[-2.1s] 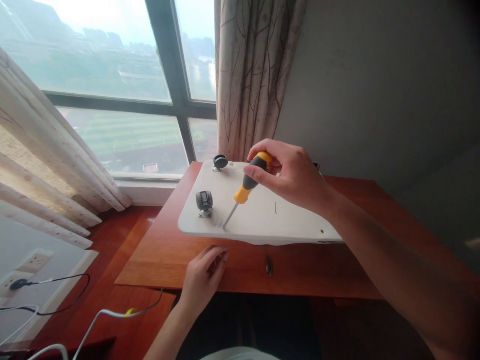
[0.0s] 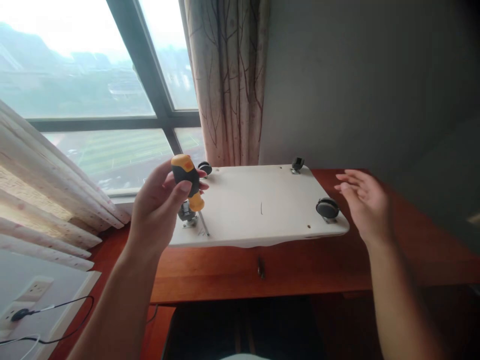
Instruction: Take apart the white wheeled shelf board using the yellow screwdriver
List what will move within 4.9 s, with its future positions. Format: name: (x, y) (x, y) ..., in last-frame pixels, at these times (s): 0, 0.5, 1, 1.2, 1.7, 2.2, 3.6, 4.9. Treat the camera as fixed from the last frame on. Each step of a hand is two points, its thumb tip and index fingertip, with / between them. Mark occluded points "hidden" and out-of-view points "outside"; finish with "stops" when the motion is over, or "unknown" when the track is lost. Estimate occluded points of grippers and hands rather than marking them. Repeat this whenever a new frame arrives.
yellow and black screwdriver: (191, 189) (182, 196) stops
left hand: (190, 184)/(188, 160) (197, 177)/(181, 169) (188, 172)/(175, 168) (163, 169)/(183, 166) (156, 172)/(180, 164) (156, 171)/(181, 167) (187, 181)/(184, 168) (190, 188)/(189, 165)
right hand: (340, 187)/(342, 174) (347, 219)/(345, 211) (346, 223)/(343, 215) stops

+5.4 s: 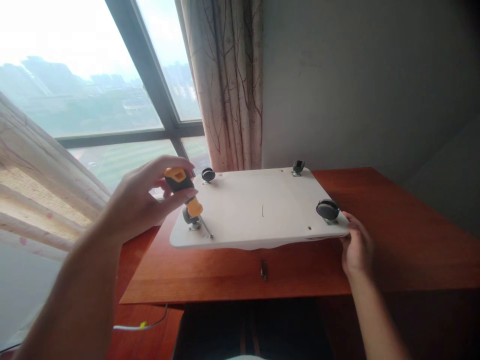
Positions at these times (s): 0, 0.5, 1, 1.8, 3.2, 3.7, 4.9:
yellow and black screwdriver: (187, 197) (190, 196) (189, 195) (188, 195) (189, 194) (184, 194) (161, 191)
left hand: (191, 191)/(194, 168) (195, 190)/(198, 163) (188, 188)/(195, 154) (184, 184)/(193, 154) (189, 197)/(184, 148) (185, 192)/(176, 149) (166, 185)/(143, 153)
right hand: (348, 224)/(344, 216) (349, 224)/(344, 215) (349, 224)/(345, 215) (349, 224)/(344, 215) (350, 223)/(344, 216) (349, 224)/(344, 216) (203, 241)/(211, 231)

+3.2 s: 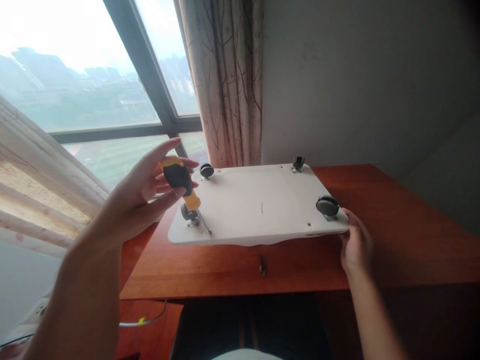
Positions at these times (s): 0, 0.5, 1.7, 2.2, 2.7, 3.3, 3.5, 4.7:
yellow and black screwdriver: (186, 190) (181, 190) (157, 187) (146, 183) (172, 192) (175, 195) (176, 193) (207, 144)
dark metal screw: (211, 233) (211, 233) (209, 230) (218, 224) (275, 267) (266, 265) stops
left hand: (186, 193)/(180, 142) (182, 188)/(172, 142) (162, 181)/(137, 147) (151, 181)/(118, 137) (177, 189)/(153, 156) (182, 193)/(161, 162) (181, 189)/(161, 159) (209, 137)/(205, 120)
right hand: (349, 220)/(344, 212) (348, 221)/(344, 213) (202, 238)/(210, 227) (221, 226)/(220, 230) (279, 272)/(272, 271) (275, 272)/(264, 266) (285, 268)/(276, 255) (347, 226)/(348, 216)

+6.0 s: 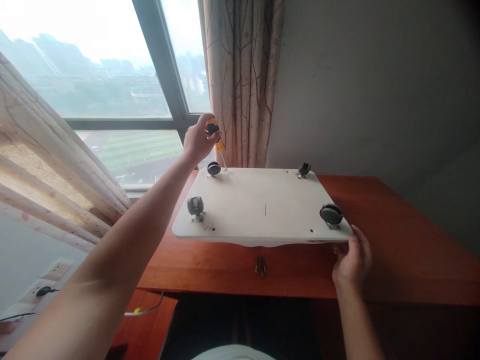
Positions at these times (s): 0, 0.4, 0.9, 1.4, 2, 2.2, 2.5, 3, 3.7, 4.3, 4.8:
yellow and black screwdriver: (217, 141) (215, 141) (232, 147) (236, 147) (246, 153) (247, 154) (243, 150) (219, 139) stops
left hand: (218, 134)/(215, 119) (217, 135)/(214, 120) (237, 146)/(236, 132) (240, 151)/(241, 137) (249, 158)/(250, 147) (249, 160)/(251, 148) (245, 156)/(247, 143) (224, 136)/(220, 119) (222, 132)/(227, 120) (223, 135)/(224, 115) (221, 131)/(226, 118)

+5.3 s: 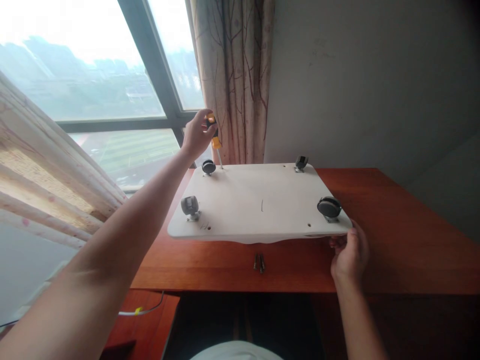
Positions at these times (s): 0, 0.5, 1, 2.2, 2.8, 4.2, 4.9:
left hand: (215, 128)/(215, 113) (218, 133)/(218, 115) (217, 139)/(218, 115) (215, 132)/(217, 114) (216, 127)/(219, 112) unknown

